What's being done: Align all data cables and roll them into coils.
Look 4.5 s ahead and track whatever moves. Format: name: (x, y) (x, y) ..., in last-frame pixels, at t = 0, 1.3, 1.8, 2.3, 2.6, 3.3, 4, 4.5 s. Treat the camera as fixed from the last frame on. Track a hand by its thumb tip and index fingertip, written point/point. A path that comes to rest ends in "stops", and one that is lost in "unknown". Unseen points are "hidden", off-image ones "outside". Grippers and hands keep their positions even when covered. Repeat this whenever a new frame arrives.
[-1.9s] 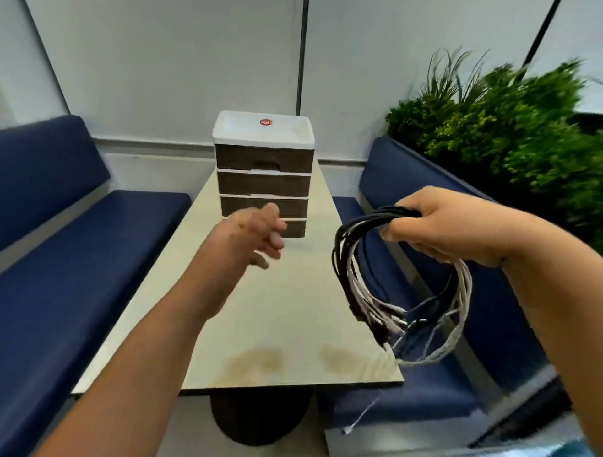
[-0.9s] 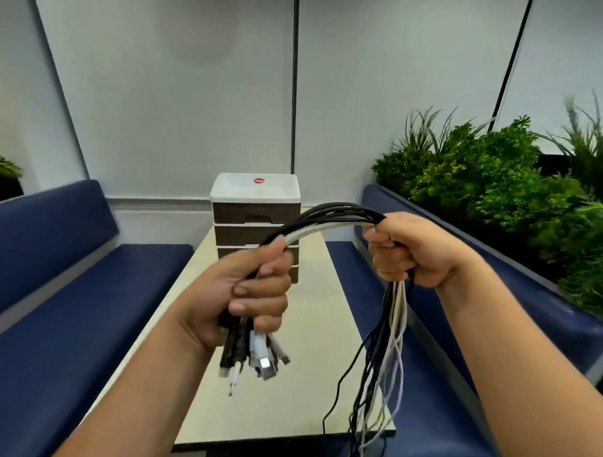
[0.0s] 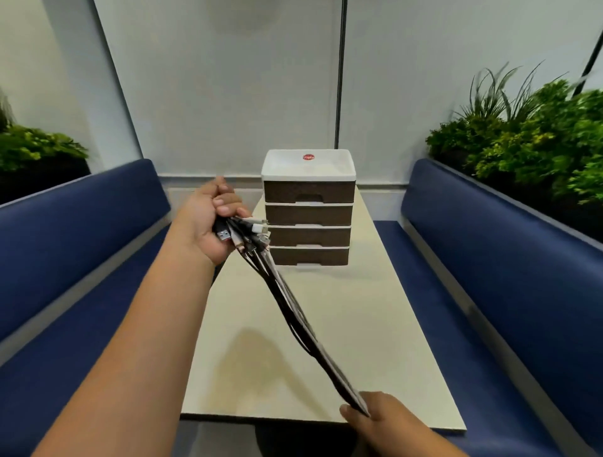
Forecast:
bundle of black and white data cables: (287, 306) (361, 350) (348, 350) (352, 329) (353, 334) (371, 319) (376, 326) (332, 273)
left hand: (227, 177)/(223, 189) (368, 321)/(358, 326) (366, 316)/(336, 306) (321, 326)/(338, 311) (336, 328)/(330, 328) (349, 330)/(330, 330) (366, 311)/(365, 324) (330, 214)/(307, 225)
right hand: (337, 401)/(360, 419) (378, 295)/(370, 285) (366, 317)/(344, 293) (375, 286)/(381, 287) (372, 289)/(385, 289) (386, 286)/(398, 285) (363, 282)/(369, 280) (356, 363)/(361, 369)

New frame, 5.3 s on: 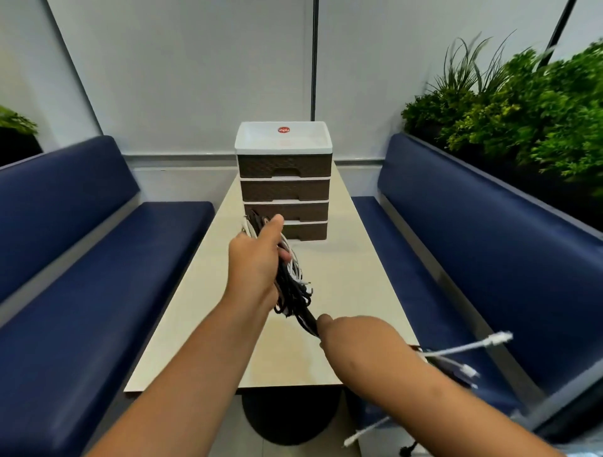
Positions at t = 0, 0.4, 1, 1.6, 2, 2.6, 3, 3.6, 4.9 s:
bundle of black and white data cables: (285, 273) (291, 305) (319, 338) (322, 344) (328, 338) (312, 319) (311, 312) (311, 344) (318, 342)
left hand: (280, 216)/(279, 235) (318, 247)/(311, 260) (332, 272)/(338, 292) (341, 332)/(345, 330) (322, 310)/(333, 307) (309, 304)/(314, 293) (317, 276)/(322, 276) (325, 321)/(320, 309) (319, 335)/(310, 321)
right hand: (340, 338)/(328, 326) (309, 335)/(297, 321) (308, 343)/(304, 277) (323, 337)/(330, 283) (348, 270)/(339, 258) (310, 332)/(303, 335) (347, 280)/(349, 277) (362, 305)/(355, 248) (341, 311)/(335, 310)

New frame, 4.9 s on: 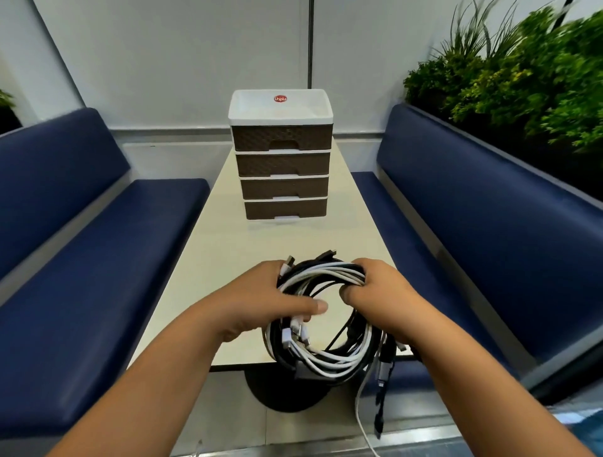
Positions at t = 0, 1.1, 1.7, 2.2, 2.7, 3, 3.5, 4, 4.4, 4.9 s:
bundle of black and white data cables: (323, 318) (292, 227) (298, 259) (329, 268) (327, 278) (316, 266) (321, 277) (328, 271) (322, 261) (313, 233)
left hand: (324, 312)/(315, 298) (294, 204)/(285, 196) (316, 223)/(308, 221) (329, 232)/(331, 233) (327, 247)/(330, 249) (311, 241)/(311, 242) (321, 252)/(322, 249) (319, 239)/(322, 238) (312, 230)/(312, 229) (293, 206)/(293, 207)
right hand: (346, 287)/(340, 286) (377, 253)/(378, 250) (376, 236)/(376, 245) unknown

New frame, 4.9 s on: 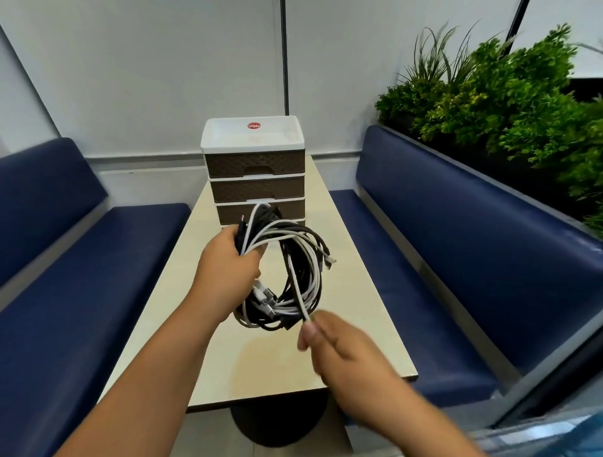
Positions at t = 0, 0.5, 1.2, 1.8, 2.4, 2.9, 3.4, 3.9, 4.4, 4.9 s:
bundle of black and white data cables: (280, 267) (313, 305) (305, 303) (300, 305) (292, 295) (296, 285) (281, 293) (299, 323) (310, 317) (314, 323)
left hand: (260, 239)/(260, 240) (294, 275)/(301, 271) (286, 269)/(290, 267) (291, 268)/(287, 270) (281, 259)/(279, 256) (281, 251)/(281, 247) (269, 257)/(265, 259) (303, 282)/(297, 284) (313, 279)/(307, 286) (311, 284)/(317, 280)
right hand: (305, 324)/(303, 350) (392, 274)/(387, 280) (341, 241)/(307, 267) (319, 237)/(303, 273) (300, 302)/(312, 316) (294, 332)/(320, 330) (367, 322)/(364, 317) (379, 281)/(362, 266) (341, 299)/(329, 289) (343, 302)/(327, 292)

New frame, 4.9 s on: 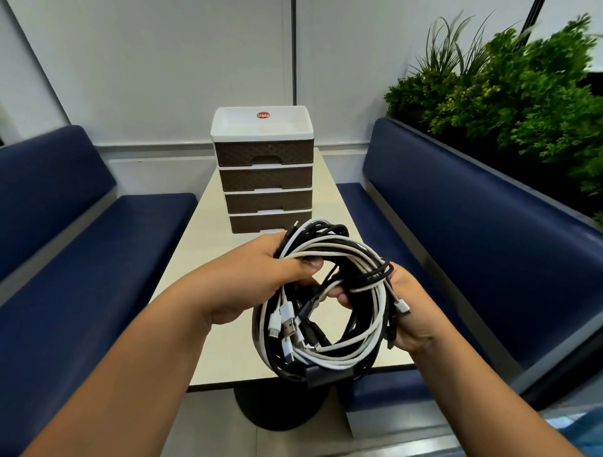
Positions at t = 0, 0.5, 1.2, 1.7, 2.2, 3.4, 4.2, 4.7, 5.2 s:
bundle of black and white data cables: (323, 302) (309, 290) (337, 272) (333, 278) (325, 285) (331, 275) (333, 292) (334, 291) (332, 286)
left hand: (320, 263)/(326, 260) (300, 258)/(303, 253) (324, 262)/(321, 255) (316, 266)/(318, 262) (312, 271)/(316, 264) (310, 242)/(312, 239) (317, 259)/(320, 253) (315, 260)/(311, 256) (316, 256)/(313, 249)
right hand: (351, 282)/(336, 272) (339, 297)/(325, 300) (331, 272)/(336, 278) (331, 277)/(331, 272) (333, 284)/(331, 286) (353, 303)/(401, 340) (357, 276)/(344, 265) (424, 179)/(409, 187) (387, 192)/(390, 189)

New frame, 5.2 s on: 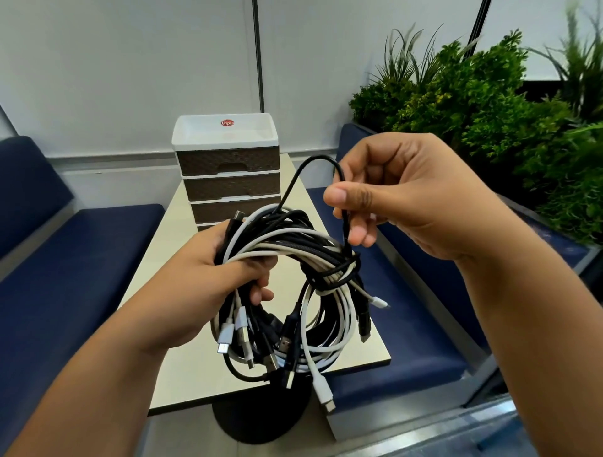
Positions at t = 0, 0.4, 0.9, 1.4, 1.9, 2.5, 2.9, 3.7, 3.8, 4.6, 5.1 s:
bundle of black and white data cables: (287, 292) (287, 290) (290, 287) (287, 290) (287, 296) (288, 296) (288, 297) (280, 311) (279, 312) (257, 311) (265, 312)
left hand: (272, 263)/(270, 256) (269, 264)/(271, 258) (278, 262)/(271, 257) (271, 260)/(264, 262) (270, 265)/(266, 268) (273, 267)/(267, 265) (279, 269)/(266, 267) (276, 288)/(270, 296) (276, 287)/(266, 298) (216, 267)/(267, 279) (249, 269)/(275, 280)
right hand: (331, 198)/(338, 194) (317, 221)/(339, 221) (324, 217)/(341, 224) (361, 282)/(342, 249) (361, 270)/(342, 247) (358, 268)/(344, 238) (331, 223)/(337, 231) (278, 318)/(276, 321) (268, 330)/(269, 330) (263, 321)/(256, 310) (258, 310)/(259, 296)

